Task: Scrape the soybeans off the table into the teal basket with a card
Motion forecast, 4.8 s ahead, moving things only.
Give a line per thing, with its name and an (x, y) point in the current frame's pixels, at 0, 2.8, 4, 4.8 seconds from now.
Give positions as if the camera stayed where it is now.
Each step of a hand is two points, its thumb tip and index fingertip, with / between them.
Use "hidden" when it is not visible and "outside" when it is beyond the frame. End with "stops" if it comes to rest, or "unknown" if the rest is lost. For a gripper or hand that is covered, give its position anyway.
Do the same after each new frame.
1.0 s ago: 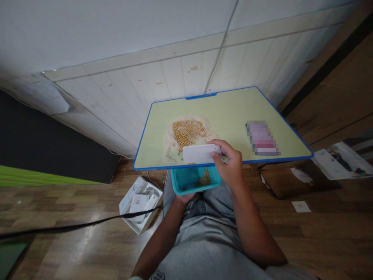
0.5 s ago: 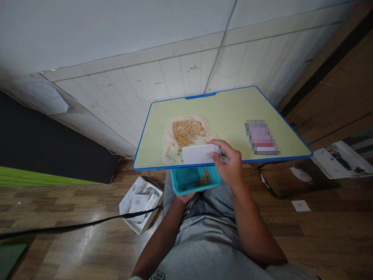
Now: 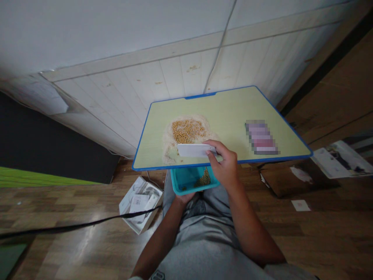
white rectangular card: (196, 150) (190, 150) (192, 155) (189, 156)
right hand: (206, 151)/(200, 145) (196, 146)/(191, 142) (199, 150)/(195, 145) (197, 151)/(191, 147)

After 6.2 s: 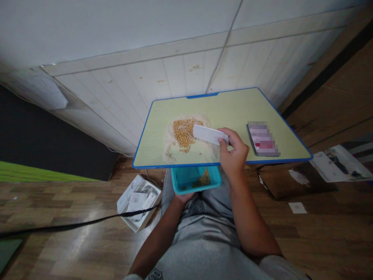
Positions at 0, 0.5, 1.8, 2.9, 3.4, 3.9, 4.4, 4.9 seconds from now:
white rectangular card: (210, 135) (205, 129) (207, 125) (203, 128) (201, 132) (201, 133) (202, 134) (205, 135)
pile of yellow soybeans: (186, 132) (186, 132) (177, 134) stops
right hand: (219, 138)/(215, 132) (212, 131)/(206, 122) (215, 125)/(212, 122) (212, 128)/(208, 124) (209, 129)/(205, 126) (209, 130)/(206, 126) (210, 131)/(208, 126) (215, 133)/(211, 127)

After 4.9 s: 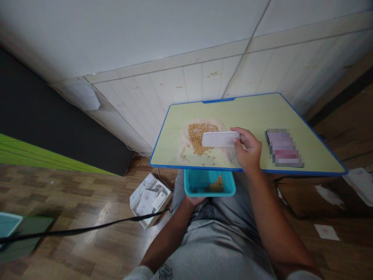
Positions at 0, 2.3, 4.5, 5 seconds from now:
white rectangular card: (221, 139) (219, 153) (214, 141) (218, 147)
left hand: (192, 172)/(203, 171) (193, 169)/(206, 162) unknown
right hand: (231, 138)/(228, 131) (230, 152)/(225, 146) (225, 141)/(218, 136) (230, 147)/(223, 142)

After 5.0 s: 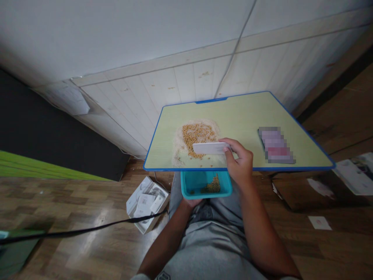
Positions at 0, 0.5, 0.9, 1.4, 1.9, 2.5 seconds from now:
white rectangular card: (212, 148) (216, 153) (214, 155) (212, 157) (211, 159) (201, 159)
right hand: (223, 147)/(216, 143) (227, 151)/(222, 146) (226, 152)/(221, 148) (223, 154)/(218, 149) (221, 155)/(216, 151) (211, 156)/(206, 153)

